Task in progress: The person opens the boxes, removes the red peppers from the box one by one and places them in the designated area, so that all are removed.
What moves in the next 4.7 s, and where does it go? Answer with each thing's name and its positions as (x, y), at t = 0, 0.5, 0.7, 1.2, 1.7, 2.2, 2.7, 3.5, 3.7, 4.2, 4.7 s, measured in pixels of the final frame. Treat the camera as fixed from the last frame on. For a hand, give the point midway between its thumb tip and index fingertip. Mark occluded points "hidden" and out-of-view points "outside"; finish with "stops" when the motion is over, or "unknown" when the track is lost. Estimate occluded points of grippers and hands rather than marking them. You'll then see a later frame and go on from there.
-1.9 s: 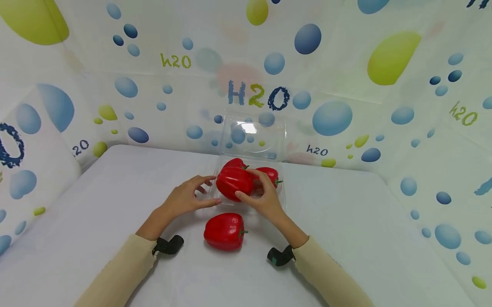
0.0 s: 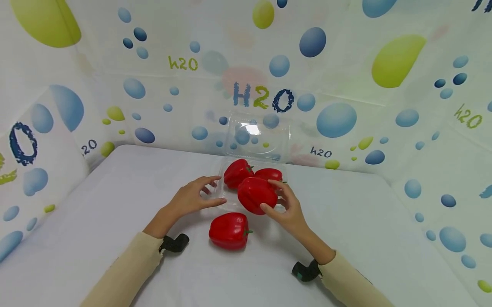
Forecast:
red bell pepper: (258, 195) (260, 199) (262, 201) (268, 211) (271, 220) (270, 226) (270, 228) (268, 230) (268, 231) (267, 231) (263, 232)
right hand: (259, 194) (263, 198) (265, 199) (270, 209) (273, 219) (273, 225) (271, 227) stops

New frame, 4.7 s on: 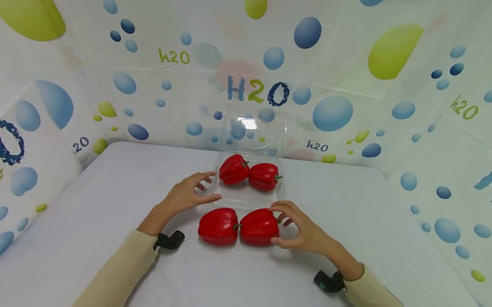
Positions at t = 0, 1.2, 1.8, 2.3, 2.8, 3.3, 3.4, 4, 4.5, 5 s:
right hand: (264, 224) (272, 216) (272, 204) (270, 193) (271, 181) (267, 177) (266, 176) (260, 178) stops

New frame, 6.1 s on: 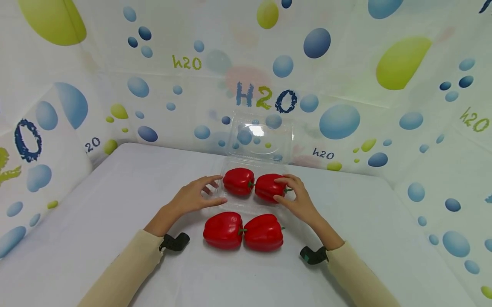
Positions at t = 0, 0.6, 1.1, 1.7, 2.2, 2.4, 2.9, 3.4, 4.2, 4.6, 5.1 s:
red bell pepper: (271, 188) (271, 189) (271, 190) (270, 190) (270, 188) (270, 189) (267, 189) (263, 193) (255, 202) (252, 205) (245, 215)
right hand: (269, 189) (272, 191) (272, 192) (271, 192) (271, 191) (271, 191) (269, 193) (266, 197) (259, 207) (256, 212) (251, 222)

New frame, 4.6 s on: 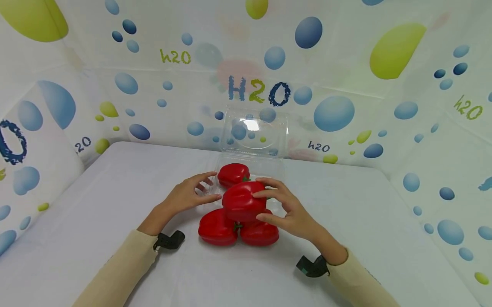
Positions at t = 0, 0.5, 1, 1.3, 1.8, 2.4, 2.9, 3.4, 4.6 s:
red bell pepper: (244, 201) (238, 211) (233, 220) (228, 228) (222, 236) (216, 252) (215, 271) (216, 274) (216, 262)
right hand: (250, 207) (245, 218) (241, 227) (236, 233) (231, 243) (225, 257) (222, 273) (221, 277) (221, 270)

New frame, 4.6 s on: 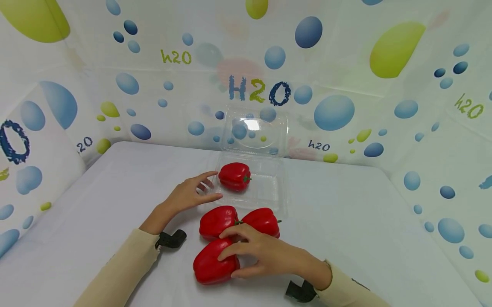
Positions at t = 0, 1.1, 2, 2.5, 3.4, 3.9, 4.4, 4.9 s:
right hand: (222, 269) (227, 261) (234, 237) (238, 222) (248, 199) (248, 194) (244, 190) (242, 185)

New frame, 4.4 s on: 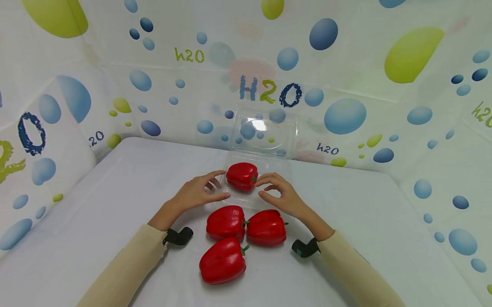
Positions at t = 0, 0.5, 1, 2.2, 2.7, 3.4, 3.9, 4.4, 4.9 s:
red bell pepper: (242, 177) (242, 177) (242, 177) (243, 178) (246, 177) (246, 179) (249, 179) (253, 180) (256, 179)
right hand: (252, 190) (249, 185) (246, 182) (243, 179) (245, 178) (245, 179) (250, 180) (255, 181) (259, 181)

